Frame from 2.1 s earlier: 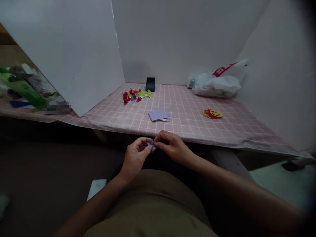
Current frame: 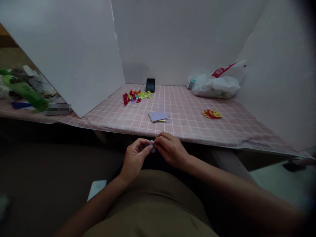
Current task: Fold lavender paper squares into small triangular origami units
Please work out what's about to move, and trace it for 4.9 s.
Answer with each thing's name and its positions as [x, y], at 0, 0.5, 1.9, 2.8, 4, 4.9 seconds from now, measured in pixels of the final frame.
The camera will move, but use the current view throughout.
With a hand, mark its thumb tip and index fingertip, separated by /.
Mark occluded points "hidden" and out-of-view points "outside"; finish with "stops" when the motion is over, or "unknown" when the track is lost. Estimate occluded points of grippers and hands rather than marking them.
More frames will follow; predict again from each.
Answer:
left hand: [154, 145]/[152, 144] [151, 142]/[150, 145] [149, 142]/[150, 142] [154, 147]/[154, 145] stops
right hand: [155, 143]/[154, 148] [155, 144]/[154, 149] [155, 143]/[157, 147] [154, 145]/[155, 146] [157, 150]/[150, 151] [156, 145]/[156, 147]

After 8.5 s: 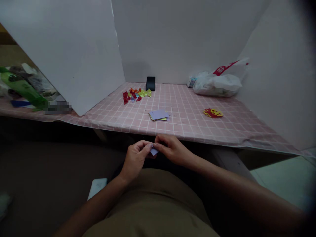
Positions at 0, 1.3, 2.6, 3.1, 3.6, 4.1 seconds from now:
small folded lavender paper: [154, 150] [150, 145] stops
left hand: [154, 144]/[155, 147] [152, 142]/[152, 144] [154, 144]/[154, 141] stops

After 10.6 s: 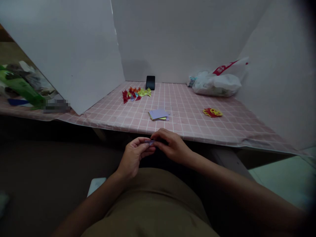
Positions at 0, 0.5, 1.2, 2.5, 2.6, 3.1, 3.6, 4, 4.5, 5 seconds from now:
left hand: [151, 143]/[150, 140] [154, 144]/[152, 142] [153, 143]/[151, 142] [152, 142]/[152, 144] [153, 142]/[153, 144] [153, 142]/[153, 145] [155, 143]/[153, 147] stops

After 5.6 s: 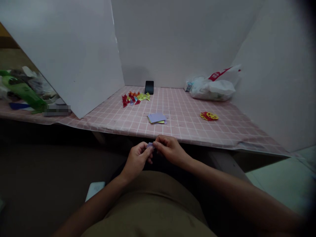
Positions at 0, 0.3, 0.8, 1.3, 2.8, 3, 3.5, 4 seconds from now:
small folded lavender paper: [150, 145] [152, 145] [152, 149] [152, 148] [148, 154] [147, 153] [153, 148] [155, 155]
left hand: [155, 146]/[152, 153] [153, 144]/[151, 153] [151, 145]/[151, 153] [152, 146]/[151, 150] [150, 145]/[148, 150] [148, 142]/[147, 152] [153, 148]/[152, 156] [156, 152]/[154, 156]
right hand: [153, 143]/[159, 150] [154, 141]/[159, 148] [153, 143]/[159, 151] [153, 144]/[156, 150] [149, 153]/[152, 158] [148, 155]/[153, 160] [151, 146]/[155, 153] [151, 146]/[157, 153]

